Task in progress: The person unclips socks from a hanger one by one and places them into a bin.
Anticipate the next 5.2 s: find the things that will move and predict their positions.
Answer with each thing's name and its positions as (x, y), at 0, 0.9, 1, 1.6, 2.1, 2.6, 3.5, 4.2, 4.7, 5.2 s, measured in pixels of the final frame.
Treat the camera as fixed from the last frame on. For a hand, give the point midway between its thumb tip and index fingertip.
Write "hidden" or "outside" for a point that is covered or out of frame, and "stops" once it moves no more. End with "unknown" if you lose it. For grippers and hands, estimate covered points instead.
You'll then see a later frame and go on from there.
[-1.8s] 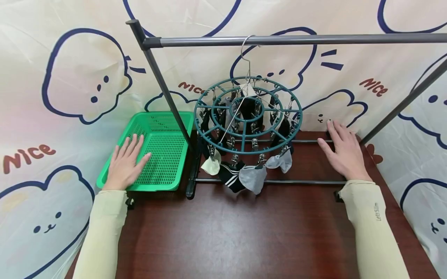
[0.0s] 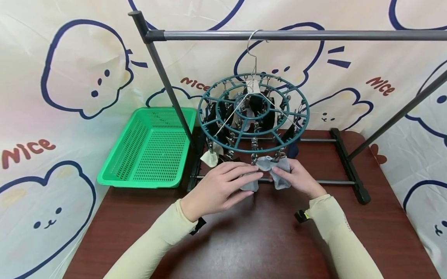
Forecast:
gray sock: (276, 169) (259, 179) (257, 179) (247, 180) (246, 180) (247, 180) (246, 178) (243, 175) (246, 177) (246, 178)
left hand: (253, 185) (251, 163) (249, 163) (244, 160) (242, 161) (244, 163) (243, 162) (238, 171) stops
right hand: (267, 170) (246, 180) (244, 180) (233, 179) (232, 180) (233, 179) (234, 178) (237, 160) stops

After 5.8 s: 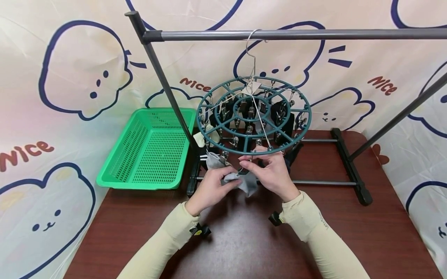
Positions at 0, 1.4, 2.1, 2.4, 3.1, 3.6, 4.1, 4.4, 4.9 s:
gray sock: (243, 182) (183, 150) (156, 146) (153, 153) (154, 166) (155, 167) (154, 165) (154, 163) (155, 162)
left hand: (238, 180) (171, 152) (146, 148) (144, 154) (145, 163) (146, 164) (142, 157) (141, 155) (143, 158)
right hand: (237, 162) (245, 160) (253, 158) stops

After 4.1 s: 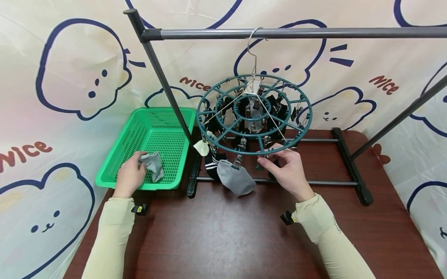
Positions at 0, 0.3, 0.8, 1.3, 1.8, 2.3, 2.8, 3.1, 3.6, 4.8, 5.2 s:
left hand: (141, 157) (141, 155) (142, 158) (146, 161) (150, 167) (152, 170) (150, 172) (151, 172) (152, 165) (180, 151) (192, 147)
right hand: (256, 158) (256, 158) (255, 158) (256, 158) (256, 158) (254, 158) (254, 159) (253, 159) (256, 161) (290, 137) (282, 146)

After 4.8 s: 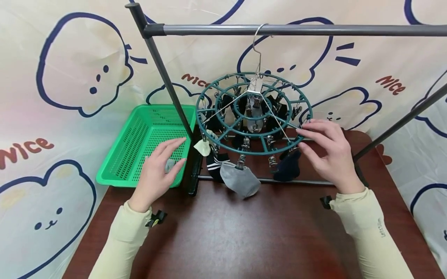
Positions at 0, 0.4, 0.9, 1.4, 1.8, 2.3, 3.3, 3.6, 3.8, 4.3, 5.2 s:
navy sock: (286, 168) (286, 168) (286, 168) (239, 182) (237, 181) (237, 182) (240, 185) (239, 185) (239, 185) (240, 186) (228, 190)
left hand: (181, 150) (194, 146) (202, 158) (223, 173) (226, 173) (228, 176) (231, 178) (231, 178) (231, 179) (232, 179) (220, 184)
right hand: (294, 138) (286, 146) (283, 152) (256, 168) (241, 166) (231, 165) (232, 163) (234, 163) (234, 164) (236, 164) (244, 162)

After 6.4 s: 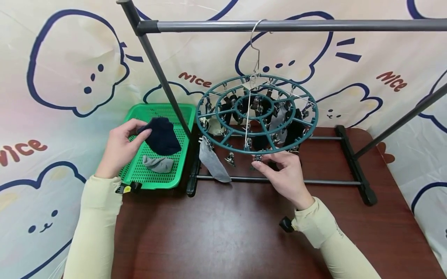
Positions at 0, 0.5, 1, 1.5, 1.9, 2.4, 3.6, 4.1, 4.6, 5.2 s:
navy sock: (161, 136) (162, 142) (163, 145) (156, 148) stops
left hand: (146, 129) (152, 134) (154, 136) (143, 139) (138, 139) (141, 147) (143, 153) (143, 151) (146, 151) (159, 141)
right hand: (251, 163) (250, 163) (249, 163) (250, 164) (250, 163) (249, 163) (249, 163) (248, 163) (247, 164) (262, 163)

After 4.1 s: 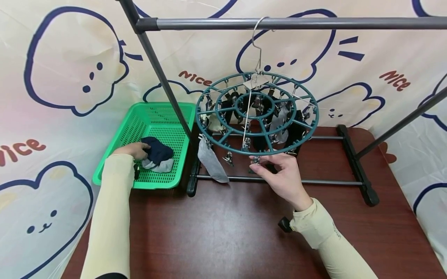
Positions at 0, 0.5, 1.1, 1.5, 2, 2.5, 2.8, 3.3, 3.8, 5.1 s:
black sock: hidden hidden (282, 171) (282, 171) (278, 174) (264, 179) (251, 180) (241, 182) (242, 184) (245, 184)
left hand: (143, 150) (146, 150) (159, 140) (189, 158) (230, 182) (236, 179) stops
right hand: (249, 164) (248, 164) (263, 164) (305, 148) (282, 154) (268, 162) (256, 166) (243, 166) stops

